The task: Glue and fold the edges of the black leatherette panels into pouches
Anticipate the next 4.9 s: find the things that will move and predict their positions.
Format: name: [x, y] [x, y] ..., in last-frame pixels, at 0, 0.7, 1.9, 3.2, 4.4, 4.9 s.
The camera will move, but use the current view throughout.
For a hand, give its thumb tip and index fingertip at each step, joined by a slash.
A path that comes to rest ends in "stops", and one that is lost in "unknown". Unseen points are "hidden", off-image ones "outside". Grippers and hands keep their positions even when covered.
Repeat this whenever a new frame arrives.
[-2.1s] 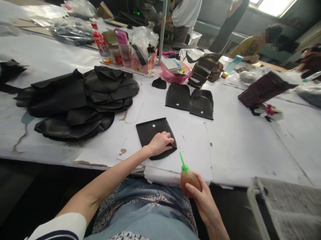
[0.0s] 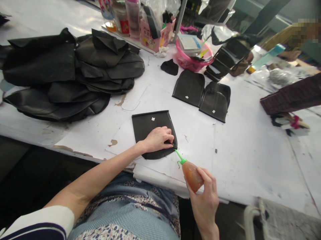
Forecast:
amber glue bottle with green nozzle: [192, 175] [192, 175] [192, 174] [181, 182] [171, 180] [171, 183]
left hand: [172, 146]/[169, 144] [172, 145]/[169, 144] [173, 145]/[169, 144] [172, 147]/[171, 143] [158, 152]/[162, 146] [158, 151]/[162, 145]
right hand: [191, 177]/[197, 168] [188, 177]/[201, 168] [188, 175]/[200, 168] [177, 185]/[188, 174] [168, 183]/[179, 171] [167, 187]/[178, 174]

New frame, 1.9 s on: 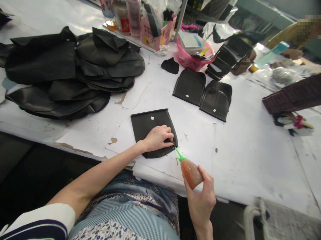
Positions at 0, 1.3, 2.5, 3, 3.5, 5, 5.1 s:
amber glue bottle with green nozzle: [191, 173] [180, 180] [170, 178] [170, 181] [186, 177] [193, 184] [192, 183]
left hand: [173, 144]/[169, 142] [172, 145]/[171, 142] [157, 150]/[162, 144] [158, 150]/[161, 143] [158, 149]/[161, 143] [169, 149]/[170, 138] [169, 149]/[170, 138]
right hand: [188, 174]/[199, 167] [176, 184]/[187, 173] [167, 181]/[178, 170] [166, 185]/[177, 172] [182, 180]/[194, 171] [189, 188]/[203, 181] [187, 187]/[202, 180]

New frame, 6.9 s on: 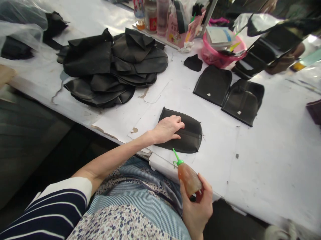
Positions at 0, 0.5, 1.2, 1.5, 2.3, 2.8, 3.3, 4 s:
amber glue bottle with green nozzle: [188, 178] [181, 174] [169, 168] [177, 169] [260, 168] [270, 175] [277, 179] [277, 179]
black leatherette panel with white sticker: [180, 131] [178, 131] [179, 131] [178, 134] [182, 138] [185, 145] [223, 135] [248, 115]
left hand: [179, 137]/[182, 128] [175, 136]/[175, 126] [175, 136]/[175, 126] [176, 133]/[175, 127] [170, 123]/[161, 125] [174, 134]/[173, 125] [215, 127]/[220, 117] [237, 123]/[234, 117]
right hand: [182, 181]/[199, 175] [175, 177]/[190, 170] [165, 171]/[178, 161] [178, 172]/[182, 161] [275, 175]/[264, 163] [287, 183]/[272, 170] [295, 188]/[278, 173] [295, 189]/[278, 174]

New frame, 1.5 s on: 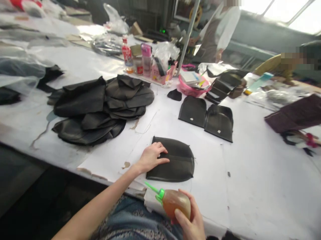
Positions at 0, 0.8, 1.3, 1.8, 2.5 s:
amber glue bottle with green nozzle: [176, 203] [250, 184] [260, 190] [267, 194] [268, 193]
black leatherette panel with white sticker: [171, 160] [175, 165] [180, 172] [210, 157] [226, 134]
left hand: [169, 159]/[167, 153] [162, 152]/[154, 154] [168, 163]/[166, 153] [202, 152]/[204, 141] [220, 141]/[217, 137]
right hand: [177, 207]/[179, 192] [264, 190]/[252, 178] [276, 196]/[261, 184] [283, 200]/[266, 186] [284, 201]/[267, 187]

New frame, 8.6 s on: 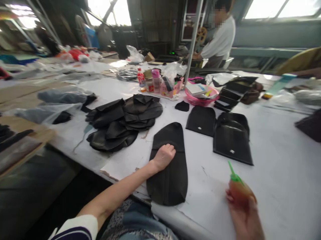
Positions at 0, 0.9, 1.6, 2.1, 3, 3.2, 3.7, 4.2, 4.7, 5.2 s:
amber glue bottle with green nozzle: [241, 191] [242, 192] [224, 182] [196, 168] [230, 189] [221, 179] [213, 167] [210, 165] [210, 163] [211, 167]
black leatherette panel with white sticker: [168, 165] [171, 170] [173, 168] [173, 167] [173, 170] stops
left hand: [174, 153]/[174, 154] [185, 150]/[185, 151] [160, 175]/[153, 175] [158, 175]/[157, 173] [184, 165]/[187, 160] [188, 166]/[189, 156] stops
right hand: [252, 198]/[246, 189] [251, 198]/[246, 190] [230, 185]/[224, 177] [200, 168]/[197, 161] [228, 189]/[238, 184] [217, 180]/[231, 175] [208, 168]/[220, 161] [205, 164]/[216, 158] [205, 163]/[215, 157] [205, 166]/[216, 160]

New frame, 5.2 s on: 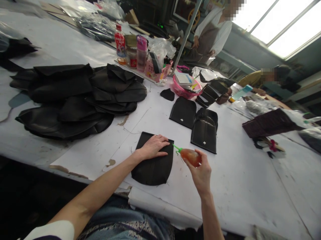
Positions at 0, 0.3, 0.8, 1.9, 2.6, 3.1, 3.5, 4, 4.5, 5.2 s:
amber glue bottle with green nozzle: [190, 157] [190, 162] [191, 169] [192, 188] [191, 196] [190, 204] [190, 207] [192, 197] [190, 204] [189, 200]
left hand: [168, 154]/[169, 145] [168, 154]/[169, 145] [167, 154]/[169, 145] [167, 153]/[169, 145] [162, 179]/[165, 170] stops
right hand: [186, 156]/[195, 150] [186, 162]/[195, 155] [187, 170]/[196, 162] [187, 192]/[197, 182] [187, 200]/[197, 188] [187, 209]/[196, 195] [187, 213]/[196, 198] [188, 202]/[198, 190] [187, 210]/[196, 195] [187, 208]/[195, 192]

